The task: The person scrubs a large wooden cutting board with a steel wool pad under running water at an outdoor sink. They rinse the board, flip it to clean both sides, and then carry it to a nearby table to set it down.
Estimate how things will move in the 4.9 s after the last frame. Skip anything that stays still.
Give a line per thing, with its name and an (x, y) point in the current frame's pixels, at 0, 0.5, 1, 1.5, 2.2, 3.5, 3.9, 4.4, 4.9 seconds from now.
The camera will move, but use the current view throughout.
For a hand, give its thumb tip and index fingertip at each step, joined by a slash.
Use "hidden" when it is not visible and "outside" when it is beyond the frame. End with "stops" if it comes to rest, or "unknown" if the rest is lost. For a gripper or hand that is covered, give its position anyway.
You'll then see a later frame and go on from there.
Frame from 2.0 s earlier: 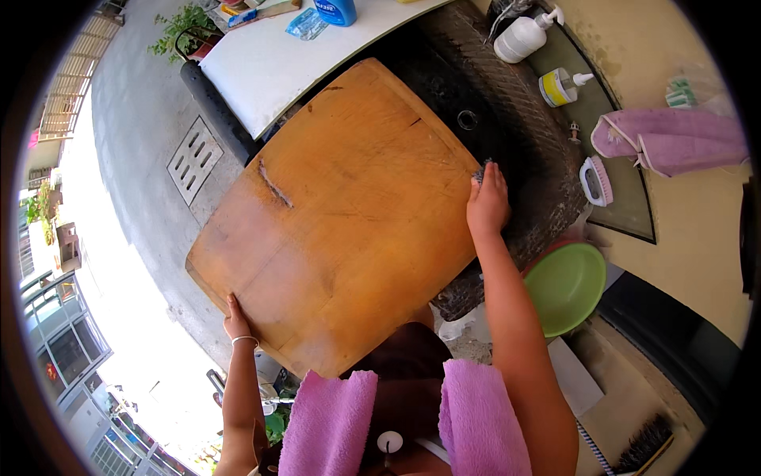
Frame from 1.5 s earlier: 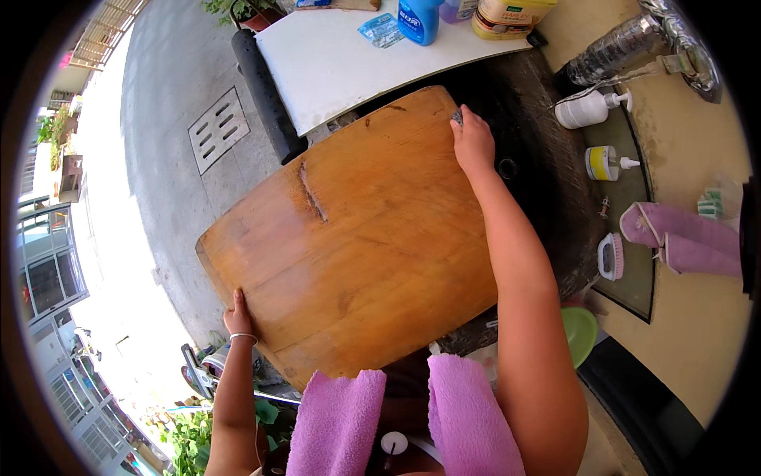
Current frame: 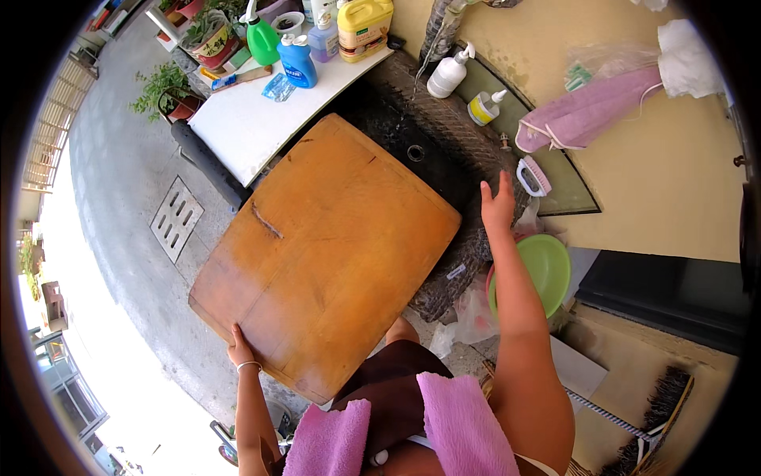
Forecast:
large wooden cutting board: (323, 252) (322, 256) (321, 252) (313, 239) (300, 134) (445, 202) (463, 194) (469, 194) (485, 195)
left hand: (234, 323)/(246, 338) (232, 327)/(238, 336) (227, 325)/(233, 337) (204, 306)/(202, 311) (168, 77)/(169, 87) (379, 88)/(374, 100) (414, 75)/(409, 87) (414, 76)/(407, 84) (407, 62)/(408, 77)
right hand: (483, 178)/(504, 167) outside (418, 127)/(425, 125) (410, 159)/(408, 174) (448, 163)/(435, 171) (555, 314)/(547, 311) (546, 327)/(538, 321) (537, 333)/(528, 322) (545, 331)/(540, 318)

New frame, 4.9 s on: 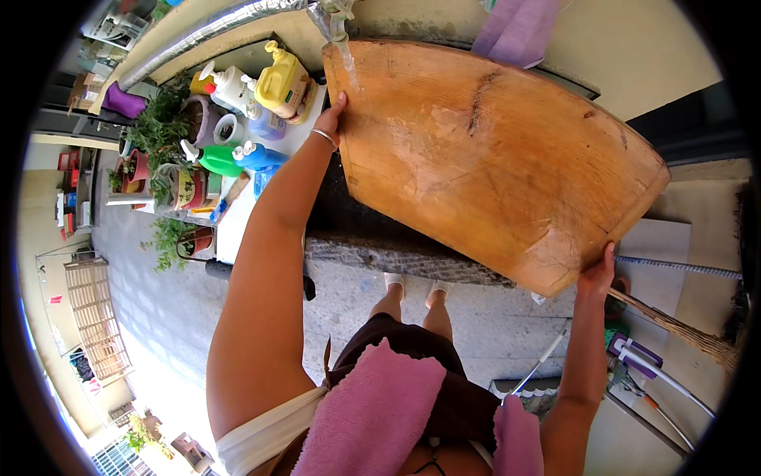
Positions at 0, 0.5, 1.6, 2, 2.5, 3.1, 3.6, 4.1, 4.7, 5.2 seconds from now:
large wooden cutting board: (490, 161) (464, 159) (478, 156) (495, 163) (491, 164) (448, 153) (363, 158) (334, 159) (348, 150) (357, 135)
left hand: (342, 92)/(354, 100) (314, 122)/(322, 134) (340, 129)/(356, 141) (336, 114)/(368, 121) (328, 91)/(358, 98) (260, 90)/(286, 89) (140, 136)/(164, 132) (164, 149)/(176, 166) (202, 130)/(206, 161) (218, 98)/(219, 132)
right hand: (612, 244)/(603, 231) (603, 205)/(593, 196) (599, 197)/(604, 176) (616, 306)/(641, 264) (614, 334)/(642, 295) (620, 277)/(626, 252) (558, 202)/(558, 180) (497, 153)/(493, 143) (483, 122)/(479, 120) (500, 117)/(494, 116)

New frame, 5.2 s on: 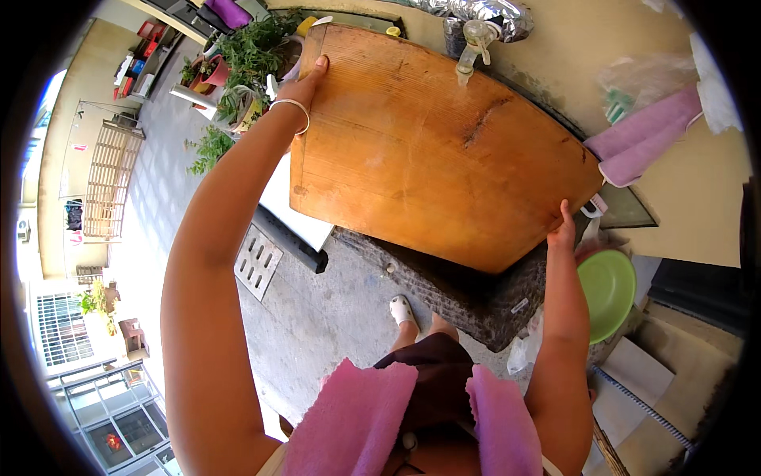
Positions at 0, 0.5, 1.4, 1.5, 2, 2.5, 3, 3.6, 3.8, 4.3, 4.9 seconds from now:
large wooden cutting board: (434, 155) (448, 153) (433, 149) (421, 149) (381, 151) (351, 144) (339, 149) (346, 198) (355, 256) (349, 308) (353, 318)
left hand: (325, 58)/(310, 87) (352, 51)/(331, 76) (323, 45)/(306, 76) (307, 44)/(289, 76) (240, 73)/(226, 103) (182, 106)/(189, 129) (162, 156)/(177, 166) (162, 255)/(171, 237) (184, 301)/(185, 277) (209, 344)/(208, 318) (189, 340)/(212, 305)
right hand: (564, 200)/(560, 195) (579, 209)/(575, 206) (559, 201)/(557, 196) (550, 194)/(549, 190) (509, 169)/(508, 167) (477, 152)/(477, 148) (474, 155)/(478, 144) (519, 171)/(505, 160) (535, 190)/(514, 182) (535, 240)/(524, 234) (558, 275)/(541, 258)

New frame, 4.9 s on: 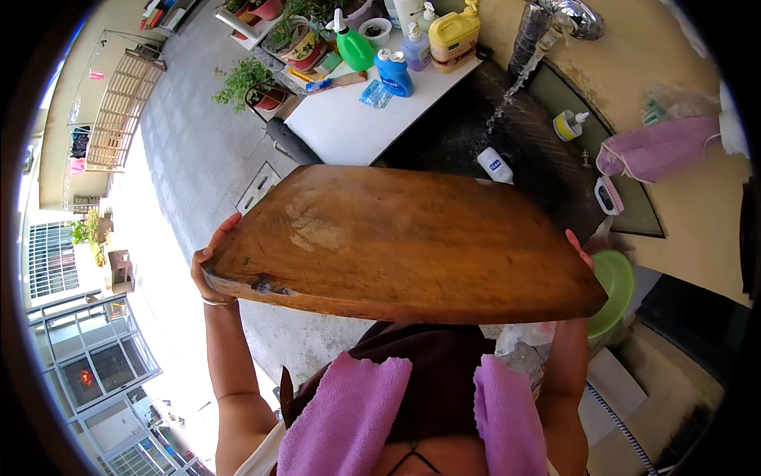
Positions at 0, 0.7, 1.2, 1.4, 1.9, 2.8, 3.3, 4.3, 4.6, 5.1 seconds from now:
large wooden cutting board: (398, 244) (542, 196) (572, 174) (579, 167) (573, 160) (573, 154) (573, 161) (586, 224) (568, 183) (528, 166)
left hand: (204, 250)/(237, 215) (400, 38)/(432, 53) (476, 31)/(493, 48) (483, 29)/(494, 41) (489, 31)/(499, 42) (476, 32)/(488, 43) (469, 35)/(493, 44) (520, 64)/(531, 79) (474, 36)/(485, 50) (374, 33)/(392, 42)
right hand: (579, 249)/(566, 231) (635, 323)/(632, 313) (645, 336)/(639, 317) (652, 333)/(641, 312) (656, 334)/(645, 311) (673, 304)/(660, 286) (663, 319)/(650, 300) (634, 418)/(627, 396) (639, 368)/(634, 352) (628, 326)/(628, 306)

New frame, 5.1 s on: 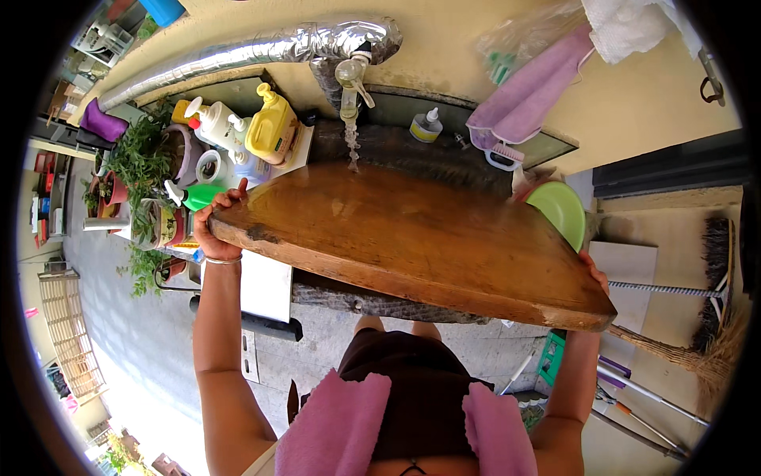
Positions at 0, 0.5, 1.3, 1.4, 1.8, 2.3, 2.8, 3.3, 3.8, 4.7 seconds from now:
large wooden cutting board: (410, 244) (408, 252) (409, 279) (410, 280) (390, 317) (342, 378) (309, 431) (262, 435) (262, 440) (271, 439)
left hand: (203, 208)/(223, 206) (206, 243)/(222, 244) (238, 323)/(252, 288) (237, 329)/(249, 293) (242, 431)/(235, 390) outside/(257, 471) outside outside outside outside
right hand: (594, 269)/(582, 252) (575, 277)/(561, 255) (532, 287)/(523, 288) (532, 286)/(523, 285) (509, 260)/(499, 261) (451, 272)/(444, 275) (375, 314)/(373, 315) (311, 305)/(314, 307) (334, 189)/(330, 182) (278, 442)/(250, 415)

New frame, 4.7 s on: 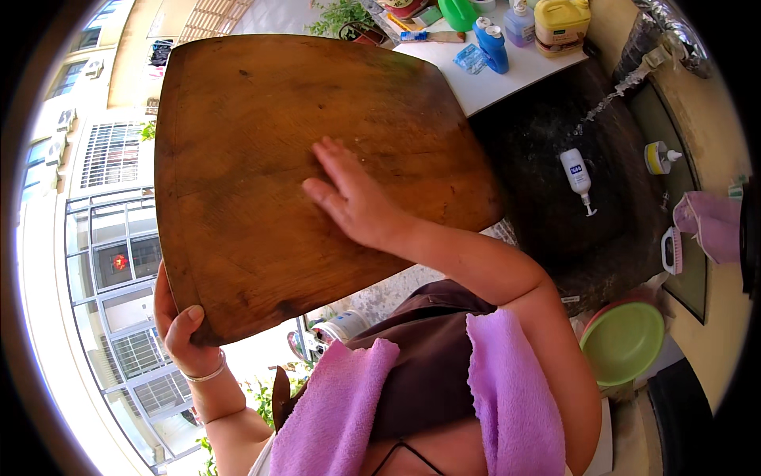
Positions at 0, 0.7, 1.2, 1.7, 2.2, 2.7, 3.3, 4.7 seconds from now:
large wooden cutting board: (315, 176) (322, 184) (331, 189) (327, 228) (352, 267) (407, 230) (531, 239) (527, 303)
left hand: (187, 316)/(176, 254) (202, 335)/(182, 269) (177, 285)/(187, 259) (207, 320)/(219, 277) (252, 369)/(299, 320) (296, 153)/(323, 144) (387, 188)/(418, 175) (386, 253)/(400, 234)
right hand: (316, 183)/(324, 146) (389, 223)/(412, 178) (375, 226)/(407, 171) (505, 214)/(487, 219) (510, 260)/(486, 237) (554, 251)/(529, 232) (689, 196)/(667, 195) unknown

